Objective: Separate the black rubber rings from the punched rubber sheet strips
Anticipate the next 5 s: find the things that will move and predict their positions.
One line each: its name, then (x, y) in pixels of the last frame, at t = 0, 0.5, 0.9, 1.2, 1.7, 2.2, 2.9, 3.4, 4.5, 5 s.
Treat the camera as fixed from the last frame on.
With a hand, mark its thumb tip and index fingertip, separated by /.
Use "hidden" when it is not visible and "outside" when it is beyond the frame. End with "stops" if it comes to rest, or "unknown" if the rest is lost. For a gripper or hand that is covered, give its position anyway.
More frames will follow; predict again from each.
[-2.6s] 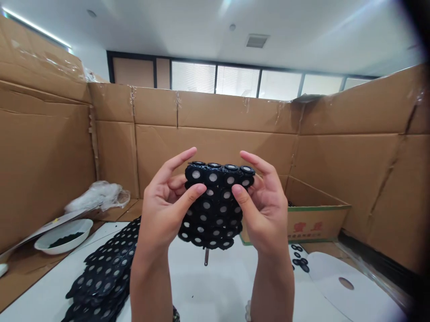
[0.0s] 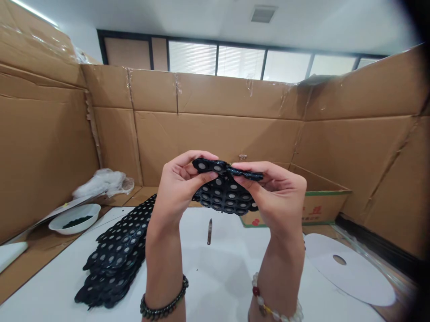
black punched rubber sheet strip: (225, 184) (221, 191) (215, 190) (213, 187) (213, 182) (212, 182) (206, 180) (211, 176) stops
left hand: (221, 173)/(215, 161) (217, 173)/(210, 165) (210, 172)/(202, 168) (210, 170)/(202, 160) (212, 171)/(206, 153) (217, 172)/(217, 159) (206, 171)/(207, 155) (207, 159)/(198, 141) (207, 161)/(195, 139) (206, 164)/(193, 138)
right hand: (235, 175)/(235, 167) (234, 177)/(230, 170) (231, 178)/(222, 172) (223, 172)/(221, 169) (225, 164)/(228, 171) (222, 163)/(221, 165) (214, 160)/(217, 154) (221, 160)/(226, 141) (224, 165)/(222, 146) (228, 169)/(220, 154)

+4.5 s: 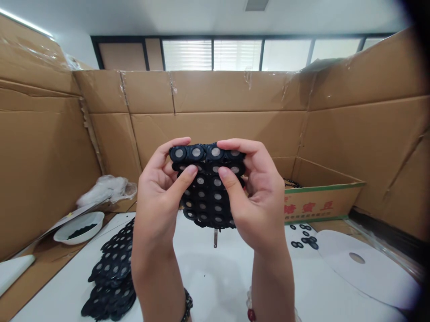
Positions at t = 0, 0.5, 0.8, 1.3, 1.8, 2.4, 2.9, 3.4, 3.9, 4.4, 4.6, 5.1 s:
black punched rubber sheet strip: (210, 182) (210, 181) (205, 184) (199, 188) (197, 193) (201, 186) (205, 189) (209, 182) (208, 183) (207, 183) (209, 193) (208, 199)
left hand: (204, 165)/(189, 141) (203, 169)/(186, 141) (193, 169)/(174, 147) (192, 173)/(171, 153) (185, 183)/(175, 164) (182, 176)/(173, 124) (194, 166)/(175, 124) (196, 161)/(174, 119) (197, 159)/(172, 118) (196, 150)/(172, 125) (199, 160)/(177, 129) (207, 181)/(190, 142)
right hand: (224, 168)/(219, 148) (228, 173)/(217, 159) (223, 178)/(205, 169) (221, 178)/(200, 175) (227, 176)/(227, 168) (215, 167)/(222, 145) (223, 165)/(226, 151) (219, 157)/(231, 127) (218, 158)/(225, 146) (223, 151)/(227, 138) (210, 169)/(224, 127) (216, 172)/(216, 157)

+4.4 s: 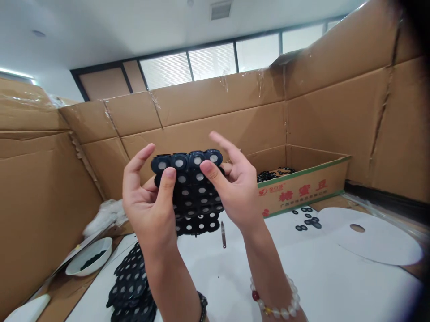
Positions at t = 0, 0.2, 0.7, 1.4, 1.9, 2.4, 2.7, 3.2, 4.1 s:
black punched rubber sheet strip: (193, 189) (197, 197) (198, 203) (191, 200) (194, 195) stops
left hand: (177, 163)/(153, 145) (182, 171)/(159, 147) (193, 187)/(173, 156) (182, 188)/(173, 172) (185, 185)/(175, 173) (184, 178)/(174, 164) (185, 178)/(178, 168) (185, 182)/(173, 173) (186, 179)/(167, 150)
right hand: (198, 160)/(204, 146) (194, 176)/(199, 137) (202, 177)/(198, 165) (193, 185)/(191, 168) (199, 181)/(195, 167) (199, 176)/(203, 159) (198, 177)/(206, 165) (197, 186)/(208, 181) (193, 182)/(215, 180)

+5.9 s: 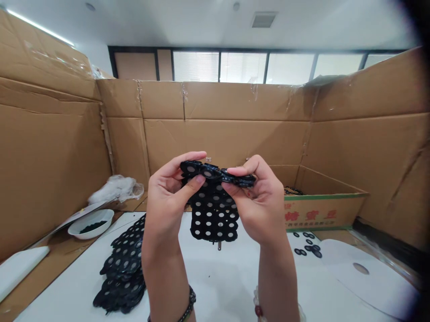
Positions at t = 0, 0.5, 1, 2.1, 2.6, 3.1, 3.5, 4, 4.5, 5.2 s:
black punched rubber sheet strip: (214, 197) (212, 197) (223, 195) (220, 185) (210, 190) (225, 196) (234, 201) (234, 204) (232, 205) (228, 197)
left hand: (209, 175)/(203, 155) (207, 173)/(197, 141) (218, 174)/(212, 149) (219, 168)/(209, 155) (205, 160)/(196, 148) (231, 180)/(213, 154) (232, 185)/(223, 164) (235, 185)/(222, 170) (231, 187)/(214, 168) (224, 177)/(213, 161)
right hand: (225, 182)/(232, 180) (220, 179)/(228, 165) (233, 175)/(236, 162) (238, 209)/(250, 156) (219, 303)/(213, 238) unknown

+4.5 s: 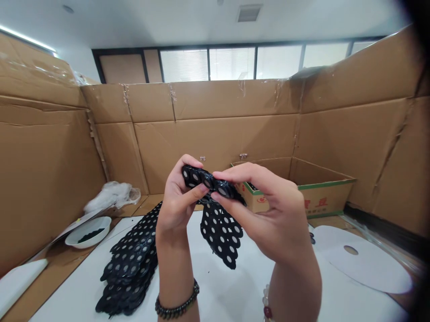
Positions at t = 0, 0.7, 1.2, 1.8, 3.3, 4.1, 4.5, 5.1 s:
black punched rubber sheet strip: (216, 204) (213, 196) (200, 187) (195, 199) (201, 194) (198, 223) (200, 205) (209, 199)
left hand: (214, 186)/(198, 170) (209, 177)/(199, 162) (210, 180)/(200, 167) (196, 183)/(185, 170) (193, 170)/(181, 150) unknown
right hand: (218, 191)/(215, 182) (214, 177)/(211, 157) (210, 172)/(210, 165) (205, 182)/(209, 174) (214, 179)/(213, 143) (199, 200)/(198, 192) (204, 192)/(203, 183) (217, 172)/(217, 150)

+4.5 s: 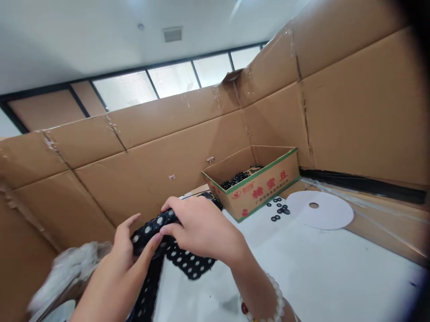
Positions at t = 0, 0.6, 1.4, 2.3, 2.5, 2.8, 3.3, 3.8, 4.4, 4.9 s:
black punched rubber sheet strip: (165, 241) (158, 238) (140, 250) (135, 250) (137, 249) (151, 237) (168, 227) (159, 224) (165, 221) (148, 220)
right hand: (164, 226)/(163, 215) (159, 205)/(154, 181) (150, 214)/(151, 204) (162, 231)/(166, 229) (164, 224)/(168, 224) (171, 207)/(175, 198) (179, 198)/(178, 182) (172, 197)/(172, 181) (170, 194)/(172, 177) (157, 207)/(162, 189)

